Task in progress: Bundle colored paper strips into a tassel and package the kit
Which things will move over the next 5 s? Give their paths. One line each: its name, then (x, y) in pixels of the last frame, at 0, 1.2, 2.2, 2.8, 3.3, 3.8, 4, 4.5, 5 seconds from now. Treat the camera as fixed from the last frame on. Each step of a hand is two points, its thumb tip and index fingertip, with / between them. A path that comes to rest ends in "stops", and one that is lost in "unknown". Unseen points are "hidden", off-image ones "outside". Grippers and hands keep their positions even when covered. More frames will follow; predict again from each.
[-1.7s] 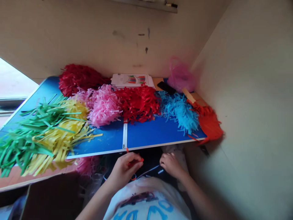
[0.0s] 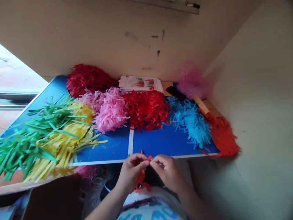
thin white ribbon: (158, 164) (182, 148) (193, 157) (166, 162) (163, 157) (155, 148) (153, 152) (148, 154) (187, 160)
blue paper tassel: hidden (180, 120) (187, 122) (149, 164) (147, 161) (144, 169) (143, 167) (141, 161) (137, 167)
left hand: (149, 161)/(146, 160) (170, 138)/(174, 138) (184, 129)/(188, 122) (152, 149)/(153, 152) (151, 154)/(150, 155) (146, 150)/(144, 151) (146, 151)/(144, 152) (150, 160)/(148, 159) (152, 173)/(152, 173)
right hand: (152, 162)/(152, 167) (186, 123)/(183, 123) (198, 134)/(194, 132) (157, 149)/(154, 150) (154, 150)/(152, 152) (157, 150)/(154, 155) (154, 152)/(152, 159) (150, 154)/(150, 157) (194, 142)/(194, 145)

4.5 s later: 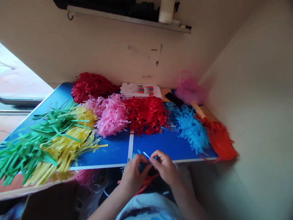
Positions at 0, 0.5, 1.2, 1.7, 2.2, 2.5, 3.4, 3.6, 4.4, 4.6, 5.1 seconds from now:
thin white ribbon: (148, 157) (185, 161) (168, 145) (166, 177) stops
blue paper tassel: (141, 166) (137, 173) (131, 181) stops
red fringed paper tassel: hidden hidden (144, 114) (143, 106) (146, 104) (146, 107) (116, 125) (116, 137) (132, 152) (139, 152) (153, 153)
left hand: (150, 163)/(148, 162) (152, 177)/(152, 177) (122, 123)/(123, 120) (138, 116)/(139, 116) (146, 109)/(148, 107) (143, 106)/(145, 107) (109, 137)/(113, 121) (106, 149)/(109, 133) (117, 162)/(122, 146) (128, 163)/(139, 148) (148, 158)/(153, 150)
right hand: (150, 156)/(150, 159) (191, 144)/(191, 147) (166, 134)/(167, 134) (150, 116)/(149, 117) (149, 108)/(150, 109) (147, 111)/(147, 113) (106, 178)/(106, 147) (106, 191)/(109, 151) (122, 169)/(121, 149) (151, 149)/(139, 136) (164, 159)/(161, 150)

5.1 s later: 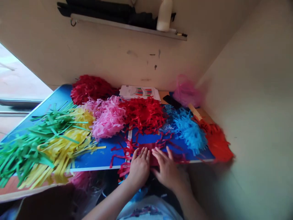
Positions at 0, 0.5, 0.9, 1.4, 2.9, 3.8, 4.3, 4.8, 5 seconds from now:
red fringed paper tassel: (151, 155) (151, 149) (149, 149) (148, 149) (148, 147) (149, 145) (150, 144) (150, 143) (151, 146)
left hand: (146, 161)/(151, 153) (141, 164)/(146, 150) (142, 149)/(141, 149) (142, 145)/(139, 149) (144, 150)/(145, 150) (144, 144)/(141, 148) (144, 143)/(144, 144) (146, 145)/(148, 146) (143, 147)/(145, 148)
right hand: (162, 162)/(159, 152) (156, 155)/(152, 155) (156, 149)/(157, 153) (155, 147)/(158, 152) (153, 153)/(151, 151) (155, 143)/(157, 146) (155, 144)/(156, 143) (152, 145)/(152, 145) (155, 146)/(155, 148)

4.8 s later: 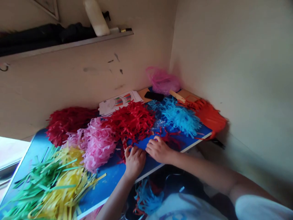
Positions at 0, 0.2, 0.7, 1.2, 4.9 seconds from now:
left hand: (144, 153)/(147, 152) (141, 156)/(144, 156) (140, 155)/(139, 158) (142, 156)/(146, 154) (147, 167)/(146, 165)
right hand: (150, 149)/(151, 149) (153, 148)/(155, 150) (154, 147)/(158, 147) (152, 149)/(152, 150) unknown

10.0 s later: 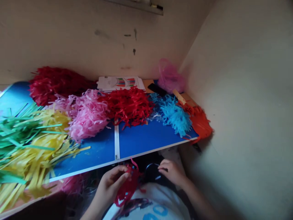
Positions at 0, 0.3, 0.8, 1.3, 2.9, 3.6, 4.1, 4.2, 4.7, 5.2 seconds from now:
thin white ribbon: (154, 165) (155, 167) (152, 165) (164, 151) (173, 152) (144, 142) (144, 143) (145, 141) (142, 155) (143, 159)
red fringed paper tassel: (128, 185) (130, 186) (130, 198) (119, 176) hidden (118, 194) stops
pink paper tassel: hidden hidden hidden hidden hidden (72, 120) (129, 168) stops
left hand: (129, 175)/(128, 177) (131, 173)/(127, 175) (139, 163)/(138, 170) (137, 175)/(135, 180) unknown
right hand: (161, 168)/(159, 171) (162, 164)/(161, 167) (167, 158)/(164, 159) (193, 119)/(190, 122) (170, 151)/(169, 158) (143, 143)/(143, 145) (126, 145)/(125, 146) (127, 146)/(125, 148) (130, 148)/(127, 149) (131, 153)/(127, 153)

